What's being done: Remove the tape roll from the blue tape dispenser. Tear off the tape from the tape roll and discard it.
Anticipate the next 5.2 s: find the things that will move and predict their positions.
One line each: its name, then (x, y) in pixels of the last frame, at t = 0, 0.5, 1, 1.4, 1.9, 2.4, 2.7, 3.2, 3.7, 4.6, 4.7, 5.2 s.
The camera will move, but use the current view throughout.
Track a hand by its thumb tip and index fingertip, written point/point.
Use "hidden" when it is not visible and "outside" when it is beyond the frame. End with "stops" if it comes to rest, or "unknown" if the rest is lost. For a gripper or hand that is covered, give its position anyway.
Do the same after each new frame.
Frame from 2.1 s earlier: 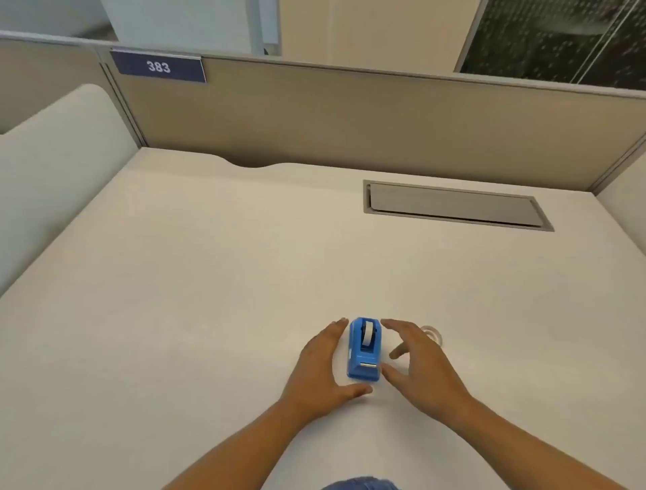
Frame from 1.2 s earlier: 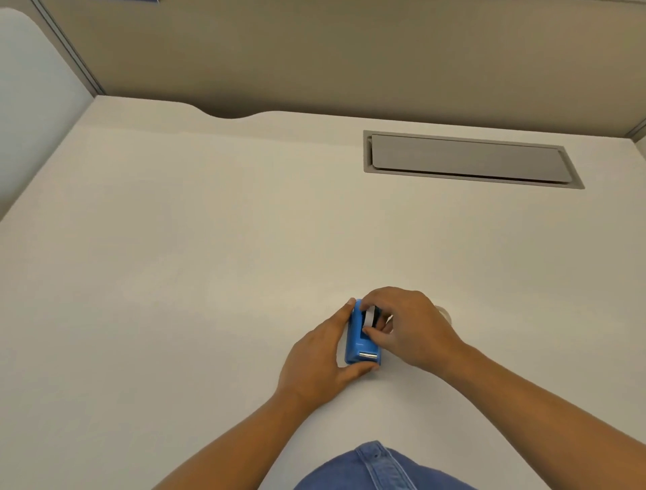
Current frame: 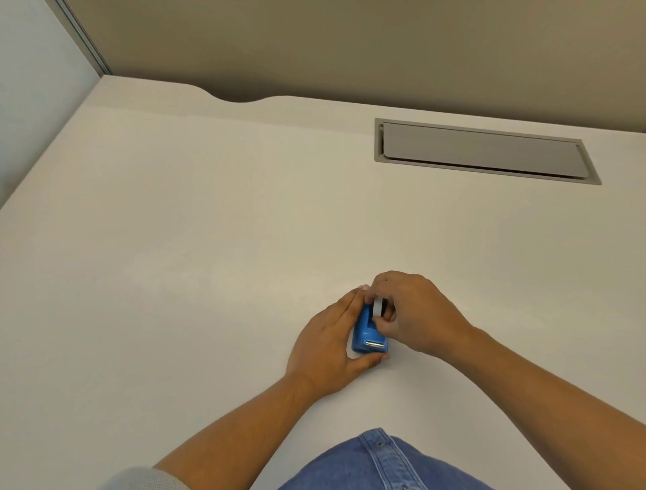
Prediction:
small white tape roll: (378, 307) (375, 314) (374, 315) (372, 307) (409, 389) (414, 469) outside outside outside (434, 361) (430, 355) (430, 352)
black plastic spool: (384, 307) (382, 313) (381, 314) (378, 306) (396, 376) (399, 430) (414, 457) (413, 471) (404, 462) (386, 426) (385, 420) (385, 402)
left hand: (389, 351)/(366, 284) (398, 363)/(367, 291) (399, 364)/(369, 297) (399, 378)/(371, 298) (410, 391)/(405, 362) (415, 459)/(401, 406) (408, 452)/(412, 417) (410, 488)/(403, 427) (391, 472)/(397, 443) (372, 437)/(376, 419) (371, 433)/(372, 412) (371, 416)/(371, 392)
right hand: (380, 315)/(367, 305) (377, 321)/(363, 313) (375, 321)/(364, 316) (374, 317)/(360, 309) (399, 394)/(388, 380) (390, 466)/(386, 389) (399, 476)/(402, 422) (396, 488)/(394, 428) outside/(387, 424) (412, 363)/(419, 331) (411, 357)/(417, 323) (414, 351)/(433, 335)

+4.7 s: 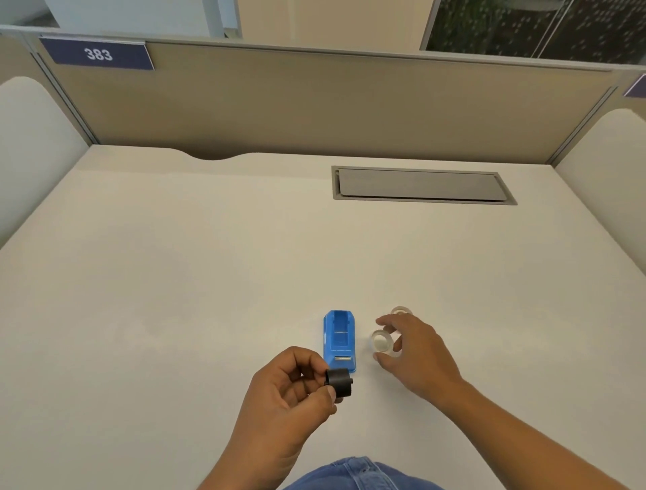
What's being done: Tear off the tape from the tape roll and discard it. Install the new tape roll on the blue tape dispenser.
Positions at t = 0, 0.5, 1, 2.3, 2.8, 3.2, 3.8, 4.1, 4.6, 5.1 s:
clear tape roll: (401, 313) (401, 313) (403, 318) (347, 400) (361, 415) (359, 418) (354, 388) (351, 381) (354, 378) (344, 350)
black plastic spool: (339, 382) (340, 373) (341, 374) (338, 395) (347, 404) (339, 405) (338, 387) (340, 378) (345, 377) (343, 350)
left hand: (330, 396)/(330, 379) (330, 385)/(330, 368) (333, 386)/(334, 371) (340, 416)/(342, 386) (334, 417)/(336, 395) (330, 411)/(339, 380) (337, 397)/(338, 368) (345, 395)/(341, 363) (338, 388)/(341, 369) (331, 349)/(337, 344)
right hand: (375, 356)/(377, 326) (378, 353)/(391, 335) (392, 330)/(404, 305) (346, 439)/(336, 363) (351, 433)/(351, 360) (341, 432)/(351, 383) (351, 417)/(348, 359) (351, 408)/(352, 370) (361, 384)/(355, 369) (355, 353)/(354, 350)

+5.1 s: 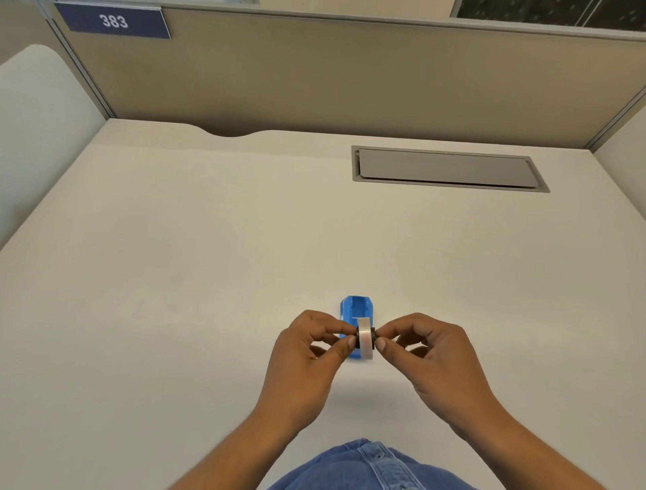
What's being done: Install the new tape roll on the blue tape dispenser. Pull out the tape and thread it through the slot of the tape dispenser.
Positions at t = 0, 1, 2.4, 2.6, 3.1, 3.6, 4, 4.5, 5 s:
clear tape roll: (365, 338) (358, 312) stops
black plastic spool: (364, 338) (358, 313) stops
left hand: (351, 337)/(359, 332) (350, 307)/(348, 298) (363, 348)/(346, 294) (363, 347)/(347, 294) (364, 349)/(348, 294) (358, 313)/(360, 296) (359, 312)/(355, 297) (353, 304)/(351, 289) (357, 312)/(353, 294)
right hand: (377, 342)/(376, 339) (369, 311)/(366, 306) (356, 321)/(356, 293) (356, 323)/(355, 295) (358, 333)/(361, 302) (363, 310)/(363, 301) (359, 317)/(365, 306) (359, 323)/(363, 306) (357, 314)/(363, 307)

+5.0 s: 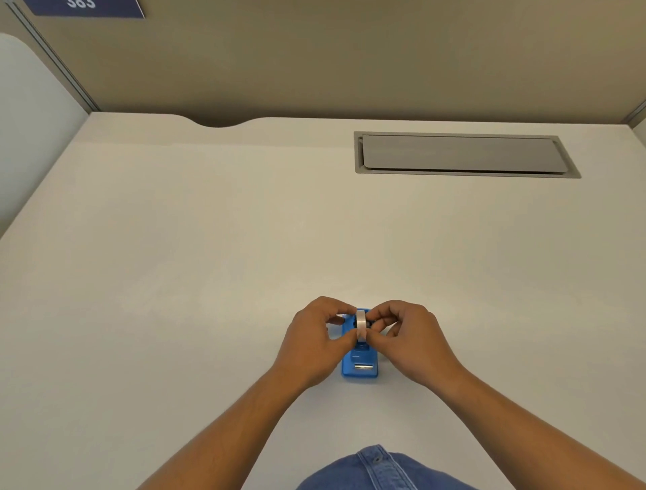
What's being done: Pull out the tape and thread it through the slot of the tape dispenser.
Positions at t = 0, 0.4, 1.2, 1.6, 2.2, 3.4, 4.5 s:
left hand: (360, 329)/(355, 308) (356, 309)/(361, 307) (359, 310)/(362, 314) (359, 317)/(360, 310) (361, 372)/(349, 299) (364, 377)/(348, 302) (363, 383)/(350, 309)
right hand: (360, 331)/(366, 323) (360, 333)/(365, 326) (370, 329)/(369, 324) (364, 324)/(364, 325) (371, 339)/(368, 342) (368, 390)/(365, 391) (382, 395)/(386, 400)

